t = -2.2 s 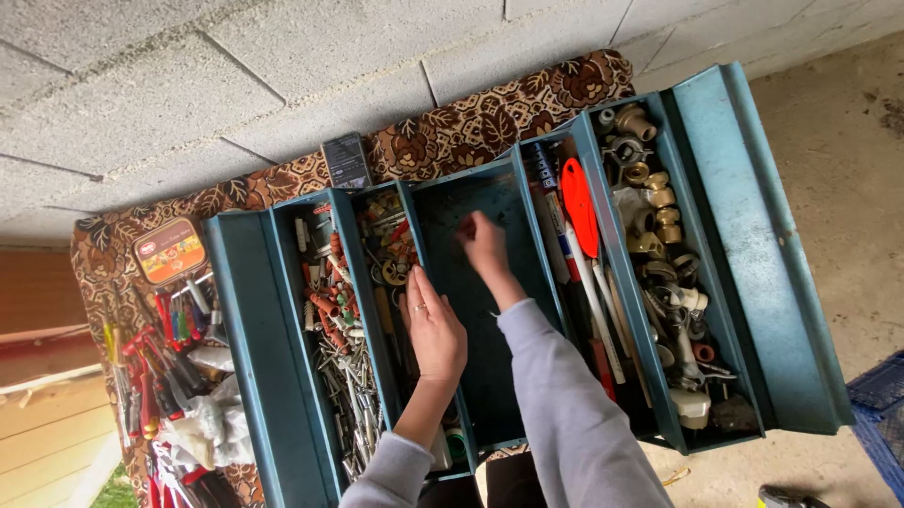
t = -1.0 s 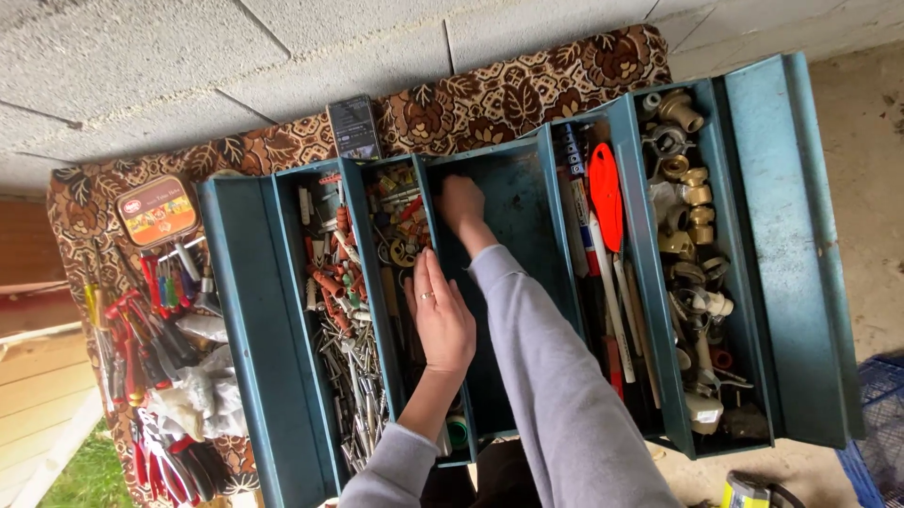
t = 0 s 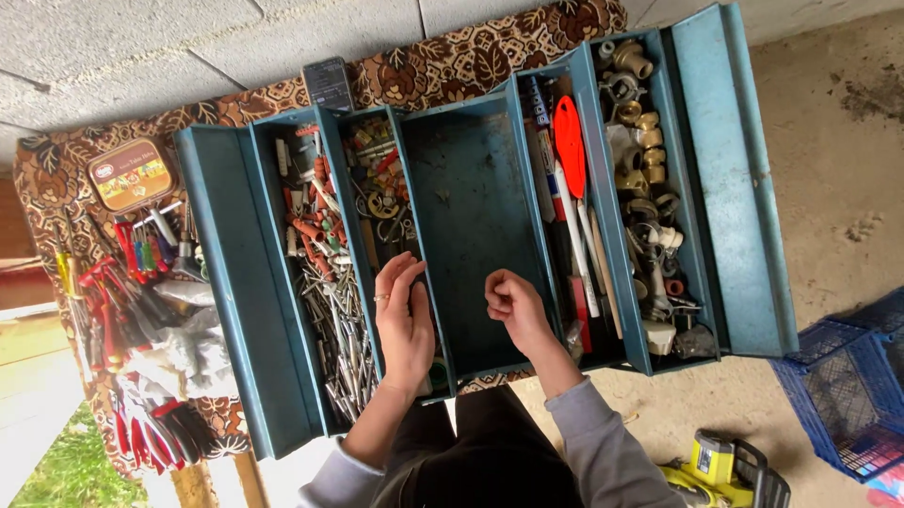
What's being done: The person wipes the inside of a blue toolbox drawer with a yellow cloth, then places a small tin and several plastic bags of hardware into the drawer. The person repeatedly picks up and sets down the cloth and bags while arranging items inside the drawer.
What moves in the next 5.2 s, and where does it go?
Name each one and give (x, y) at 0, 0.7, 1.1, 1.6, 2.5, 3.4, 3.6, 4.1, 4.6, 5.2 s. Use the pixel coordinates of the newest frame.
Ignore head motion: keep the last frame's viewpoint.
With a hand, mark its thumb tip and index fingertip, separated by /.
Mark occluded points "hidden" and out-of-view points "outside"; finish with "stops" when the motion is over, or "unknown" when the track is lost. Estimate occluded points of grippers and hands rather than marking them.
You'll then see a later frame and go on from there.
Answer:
left hand: (417, 285)/(425, 264) (428, 306)/(433, 287) (426, 311)/(428, 292) (415, 307)/(436, 292) (207, 325)/(230, 311) (102, 370)/(150, 339) (109, 355)/(149, 327) (243, 275)/(250, 276) (187, 214)/(199, 224) (143, 183)/(190, 188)
right hand: (492, 289)/(493, 291) (454, 301)/(452, 299) (450, 297)/(451, 297) (463, 299)/(469, 299) (182, 378)/(163, 347) (109, 412)/(105, 411) (94, 412)/(88, 406) (143, 383)/(143, 378) (150, 368)/(153, 363) (190, 355)/(191, 351)

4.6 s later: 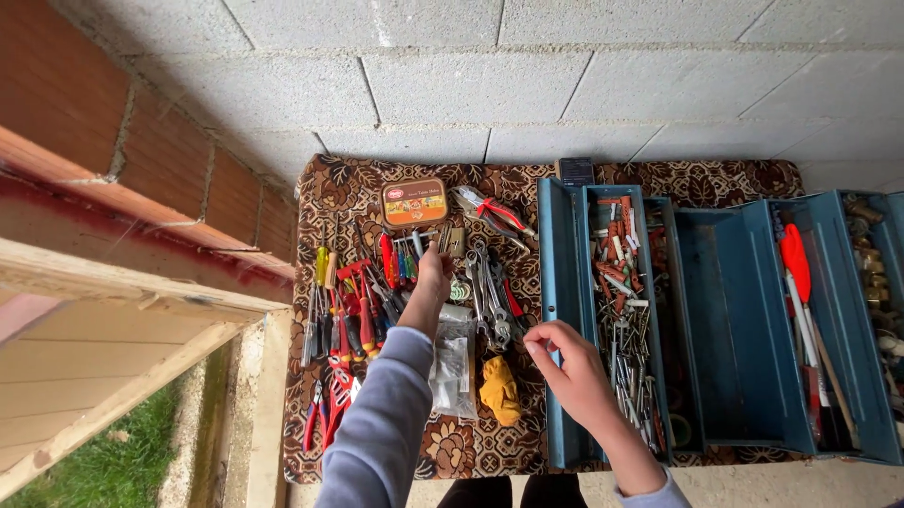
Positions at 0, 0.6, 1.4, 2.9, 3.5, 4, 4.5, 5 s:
yellow cloth: (499, 391) (499, 391) (499, 391) (498, 386) (499, 374) (516, 443) outside outside
left hand: (431, 243)/(443, 253) (436, 210)/(443, 224) (452, 251)/(469, 245) (517, 416)/(508, 398) (486, 374)/(486, 371) (503, 404)/(485, 391) (639, 456)/(648, 496) (734, 495)/(726, 463)
right hand: (529, 347)/(525, 344) (564, 344)/(557, 342) (622, 392)/(614, 381) outside outside outside outside outside/(754, 501)

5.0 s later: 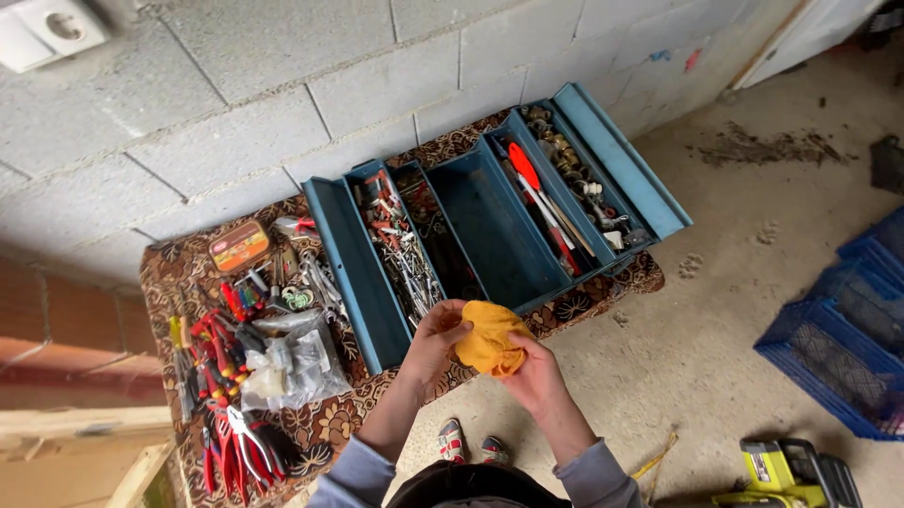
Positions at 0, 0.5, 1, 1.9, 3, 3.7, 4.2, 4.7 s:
yellow cloth: (492, 339) (515, 323) (516, 273) (472, 192) (440, 225) (457, 215) (463, 216) (486, 211)
left hand: (474, 324)/(469, 308) (509, 290)/(515, 281) (469, 248)/(472, 245) (445, 216)/(433, 199) stops
right hand: (509, 331)/(499, 324) (552, 297)/(507, 298) (516, 260)/(519, 263) (468, 205)/(483, 184) (449, 219)/(442, 221) (453, 230)/(436, 226) (470, 212)/(462, 212) (474, 265)/(479, 259)

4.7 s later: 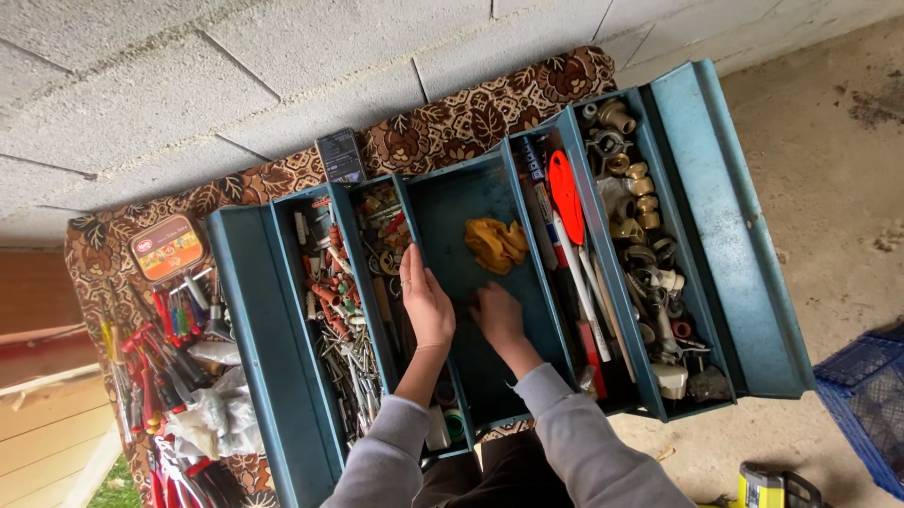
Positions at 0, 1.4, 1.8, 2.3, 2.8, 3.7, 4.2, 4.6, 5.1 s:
left hand: (425, 271)/(410, 244) (426, 271)/(411, 244) (417, 311)/(420, 288) (261, 477)/(266, 460) outside outside/(158, 499) (175, 506)/(169, 491) (245, 476)/(251, 473) (411, 393)/(408, 368)
right hand: (469, 312)/(477, 301) (472, 288)/(479, 278) (473, 313)/(477, 307) (320, 381)/(328, 368) (173, 382)/(176, 380) (229, 266)/(222, 271) (169, 292)/(163, 291) (252, 313)/(245, 303) (474, 276)/(471, 256)

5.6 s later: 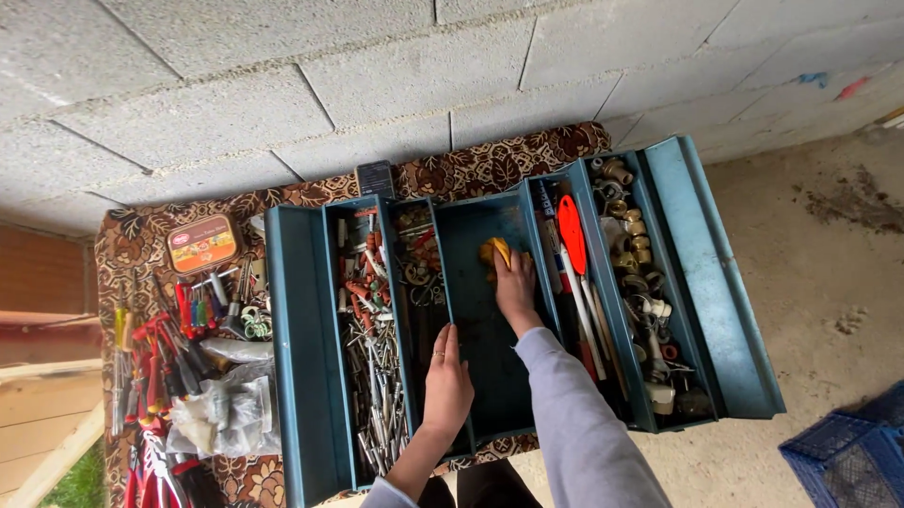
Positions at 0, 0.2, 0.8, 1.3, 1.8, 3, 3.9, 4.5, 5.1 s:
yellow cloth: (496, 253) (510, 242) (466, 236) (457, 317) (477, 329) (530, 431) outside outside outside
left hand: (462, 363)/(453, 327) (463, 364)/(453, 328) (464, 368)/(455, 330) (462, 365)/(454, 328) (462, 368)/(456, 329) (482, 456)/(489, 435) outside outside outside
right hand: (504, 276)/(496, 247) (503, 258)/(513, 244) (470, 230)/(458, 233) (460, 328)/(449, 326) (461, 352)/(449, 330) (528, 418)/(535, 399) outside outside outside

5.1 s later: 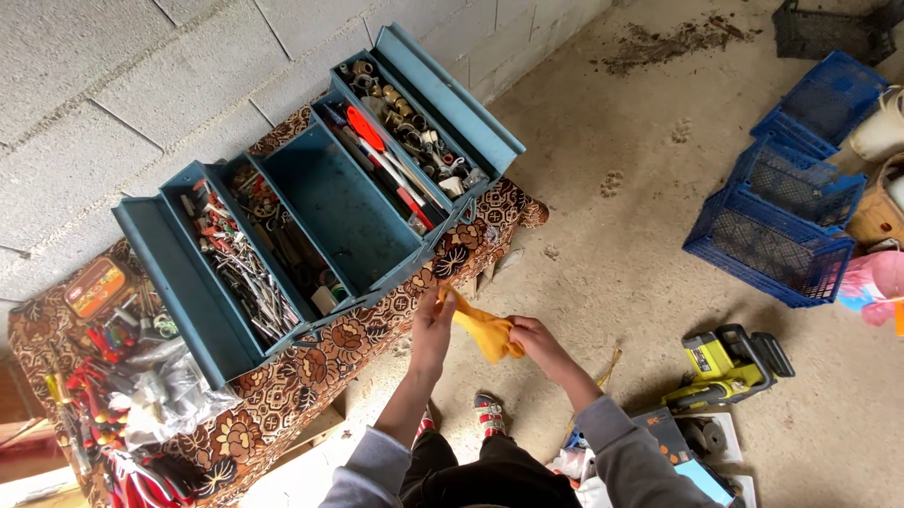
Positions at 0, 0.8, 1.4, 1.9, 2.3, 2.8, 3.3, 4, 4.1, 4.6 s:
yellow cloth: (483, 329) (467, 311) (422, 310) (413, 296) (387, 299) (368, 264) (370, 207) (350, 190) (342, 181) (297, 205)
left hand: (449, 295)/(456, 295) (433, 287)/(461, 295) (379, 279)/(417, 281) (379, 282)/(377, 284) (368, 278)/(381, 279) (342, 234)/(347, 249) (317, 233)/(315, 226) (312, 238)/(291, 217) (309, 237)/(289, 215) (306, 234)/(286, 211)
right hand: (509, 334)/(507, 338) (430, 355)/(419, 325) (466, 276)/(444, 274) (431, 269)/(418, 266) (404, 283)/(395, 281) (386, 240)/(366, 246) (360, 212)/(378, 204) (347, 208)/(354, 182) (340, 201)/(344, 173) (299, 212)/(292, 209)

